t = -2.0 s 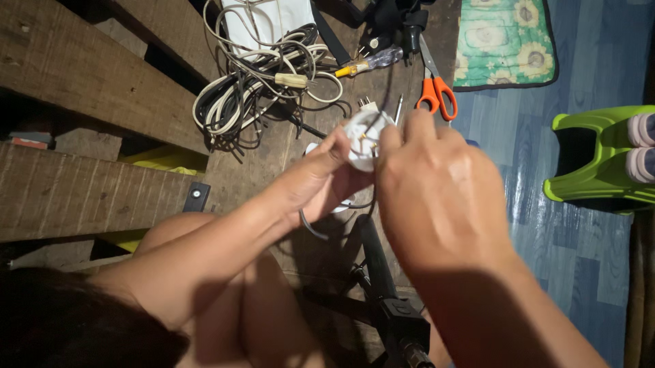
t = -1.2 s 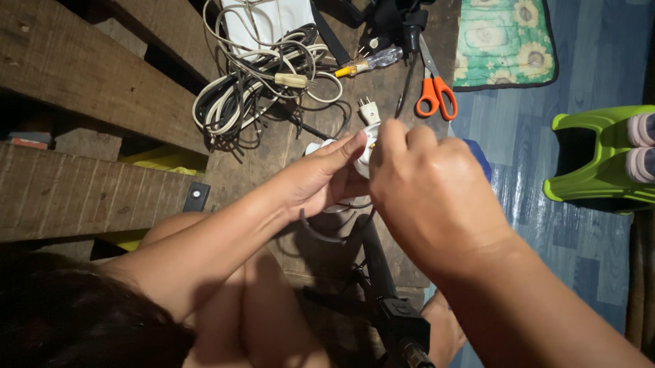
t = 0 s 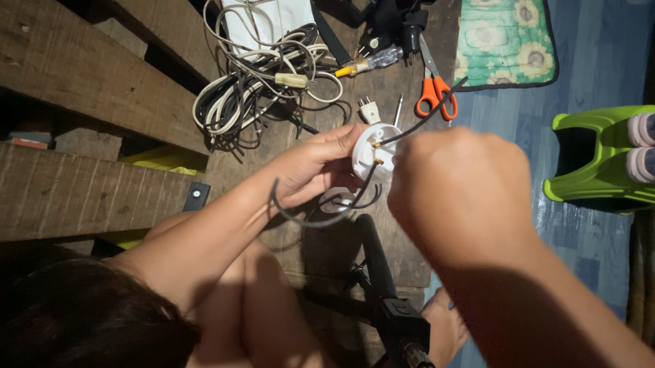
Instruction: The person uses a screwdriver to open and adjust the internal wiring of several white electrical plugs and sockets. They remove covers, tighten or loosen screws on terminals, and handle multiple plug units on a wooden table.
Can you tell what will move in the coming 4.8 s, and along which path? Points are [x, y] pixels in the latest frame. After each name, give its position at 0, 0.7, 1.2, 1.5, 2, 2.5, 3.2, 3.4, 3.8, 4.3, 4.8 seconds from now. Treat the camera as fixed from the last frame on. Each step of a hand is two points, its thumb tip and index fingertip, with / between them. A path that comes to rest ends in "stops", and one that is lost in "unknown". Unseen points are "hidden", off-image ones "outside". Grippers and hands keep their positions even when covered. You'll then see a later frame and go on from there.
white round lamp socket with two black wires: [377, 153] [356, 149] [352, 148] [357, 147] [363, 150] [370, 155] [375, 160] stops
black-handled screwdriver: [388, 151] [376, 154] [379, 148] [393, 150] [419, 152] [425, 160] [440, 171] [429, 161] [436, 161] stops
left hand: [354, 131]/[381, 139] [345, 113]/[376, 134] [345, 108]/[381, 133] [343, 104]/[384, 131] [345, 108]/[390, 133] [350, 115]/[392, 130] [357, 120]/[396, 136] [353, 116]/[394, 132] stops
right hand: [417, 170]/[426, 180] [388, 171]/[409, 177] [419, 168]/[404, 154] [404, 162]/[407, 132] [436, 158]/[433, 144] [443, 167]/[450, 152] [449, 192]/[444, 163] [446, 182]/[437, 166] [446, 177]/[451, 154] [442, 185]/[447, 158] [450, 190]/[452, 161]

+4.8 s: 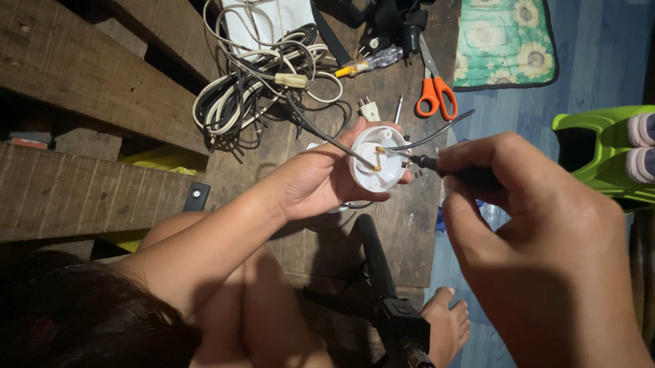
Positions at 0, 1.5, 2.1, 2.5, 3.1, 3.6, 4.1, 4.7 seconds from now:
white round lamp socket with two black wires: [378, 158] [381, 161] [383, 163] [381, 160] [383, 165] [388, 181] [375, 164] [376, 167]
black-handled screwdriver: [438, 166] [437, 167] [422, 165] [432, 168] [424, 171] [415, 184] [392, 162] [425, 182]
left hand: [355, 119]/[400, 131] [356, 128]/[397, 128] [356, 128]/[400, 129] [354, 126]/[399, 127] [357, 129]/[402, 132] [367, 149]/[405, 150] [347, 126]/[393, 133] [356, 134]/[399, 135]
right hand: [452, 190]/[455, 161] [430, 182]/[475, 169] [424, 169]/[465, 166] [417, 182]/[458, 160] [452, 190]/[456, 180] [445, 194]/[454, 207] [423, 191]/[424, 175] [414, 185]/[442, 185]

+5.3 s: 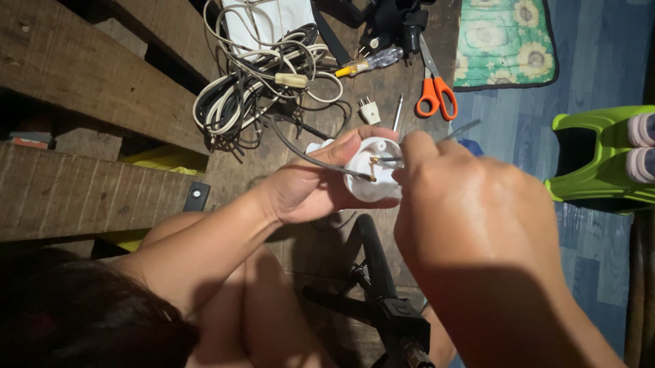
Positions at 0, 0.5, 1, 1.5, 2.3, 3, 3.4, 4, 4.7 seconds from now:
white round lamp socket with two black wires: [374, 169] [374, 162] [372, 164] [377, 176] [370, 157] [371, 159] [374, 165] [372, 160] [369, 154]
black-handled screwdriver: [392, 167] [418, 178] [389, 163] [402, 191] [392, 177] [389, 177] [397, 186] [396, 175] [399, 182]
left hand: [351, 133]/[392, 136] [356, 131]/[394, 131] [352, 132]/[389, 134] [365, 156]/[395, 145] [350, 121]/[387, 126] [355, 124]/[389, 127] [360, 131]/[394, 133] [357, 127]/[388, 128] [350, 122]/[381, 121]
right hand: [427, 186]/[431, 176] [413, 177]/[427, 158] [414, 178]/[423, 180] [411, 185]/[406, 208] [414, 196]/[418, 187] [415, 193]/[419, 187] [407, 191]/[418, 185] [428, 194]/[428, 179] [412, 191]/[419, 174]

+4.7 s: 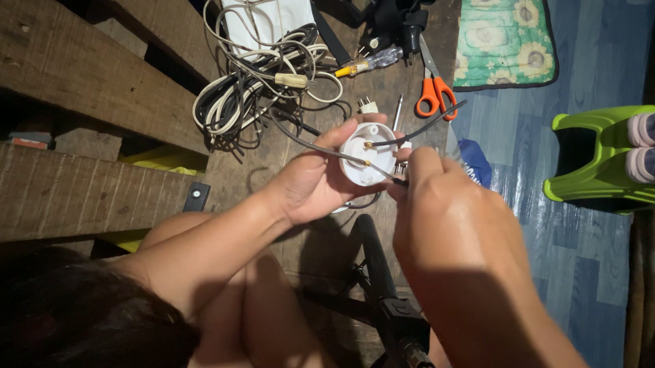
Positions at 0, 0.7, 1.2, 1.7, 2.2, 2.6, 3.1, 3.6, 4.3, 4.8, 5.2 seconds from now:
black-handled screwdriver: [399, 182] [402, 182] [401, 181] [396, 177] [392, 181] [383, 170] [403, 185] [371, 173] [403, 170] [379, 171] [405, 173]
left hand: [350, 122]/[381, 121] [349, 119]/[383, 122] [356, 127]/[384, 124] [354, 123]/[384, 123] [352, 126]/[383, 125] [347, 122]/[379, 119] [349, 126]/[374, 119] [335, 127]/[366, 118] [342, 116]/[381, 118] [353, 129]/[395, 130] [351, 122]/[390, 124]
right hand: [412, 190]/[419, 174] [411, 198]/[428, 209] [404, 189]/[426, 200] [402, 190]/[415, 178] [395, 192]/[425, 197] [409, 195]/[406, 174] [390, 193]/[418, 187] [388, 178]/[392, 203] [391, 182]/[408, 167] [381, 181]/[391, 168] [387, 177]/[401, 160]

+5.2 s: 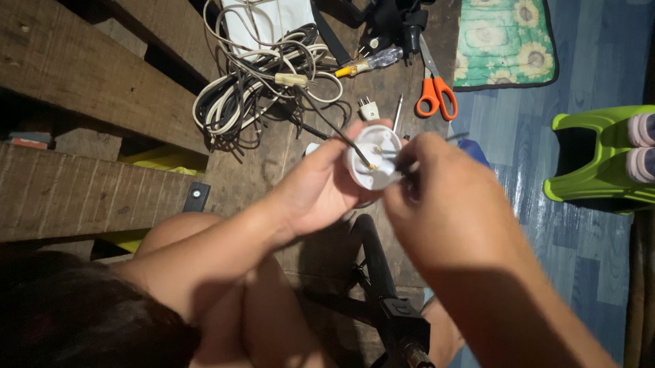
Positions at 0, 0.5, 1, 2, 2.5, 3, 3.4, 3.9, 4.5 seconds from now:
black-handled screwdriver: [405, 174] [404, 170] [406, 172] [408, 186] [407, 192] [409, 185] [385, 164] [382, 169] [413, 181]
left hand: [351, 123]/[390, 125] [337, 107]/[387, 121] [334, 108]/[389, 121] [356, 157]/[397, 126] [359, 171]/[397, 127] [345, 148]/[394, 117] [340, 125]/[393, 124] [334, 133]/[387, 120] [337, 134]/[387, 110]
right hand: [387, 178]/[401, 161] [425, 192]/[432, 177] [417, 193]/[429, 178] [424, 186]/[437, 198] [421, 208]/[439, 218] [422, 202]/[432, 182] [419, 205]/[415, 181] [399, 195]/[408, 161] [399, 181]/[419, 165]

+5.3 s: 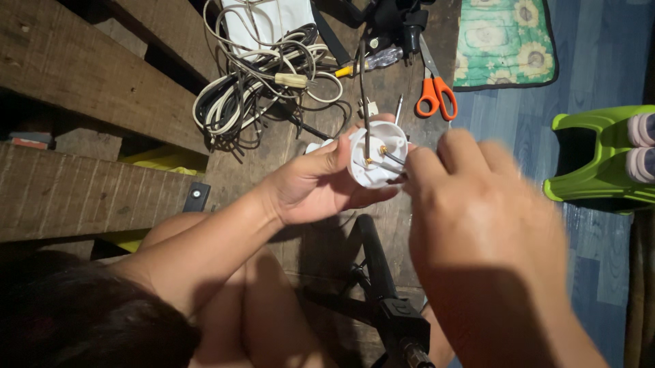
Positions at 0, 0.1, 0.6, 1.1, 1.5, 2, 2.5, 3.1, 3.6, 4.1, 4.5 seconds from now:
white round lamp socket with two black wires: [378, 154] [379, 157] [375, 158] [371, 146] [375, 151] [372, 146] [369, 143] [397, 184] [381, 163] [370, 169] [359, 165]
black-handled screwdriver: [397, 175] [394, 171] [389, 176] [387, 172] [391, 166] [387, 172] [388, 163] [432, 212] [404, 185] stops
left hand: [342, 137]/[392, 121] [345, 139]/[394, 123] [344, 146]/[389, 123] [335, 139]/[386, 102] [337, 128]/[390, 120] [333, 126]/[390, 112] [334, 120]/[392, 128] [370, 158]/[413, 159] [365, 136]/[389, 147] [364, 150]/[372, 144] [352, 147]/[362, 140]
right hand: [426, 194]/[427, 180] [434, 201]/[431, 184] [412, 198]/[417, 188] [397, 191]/[415, 205] [427, 199]/[425, 179] [408, 197]/[425, 207] [412, 191]/[415, 182] [441, 229]/[452, 221] [419, 197]/[428, 217] [419, 194]/[430, 195] [407, 201]/[426, 196]

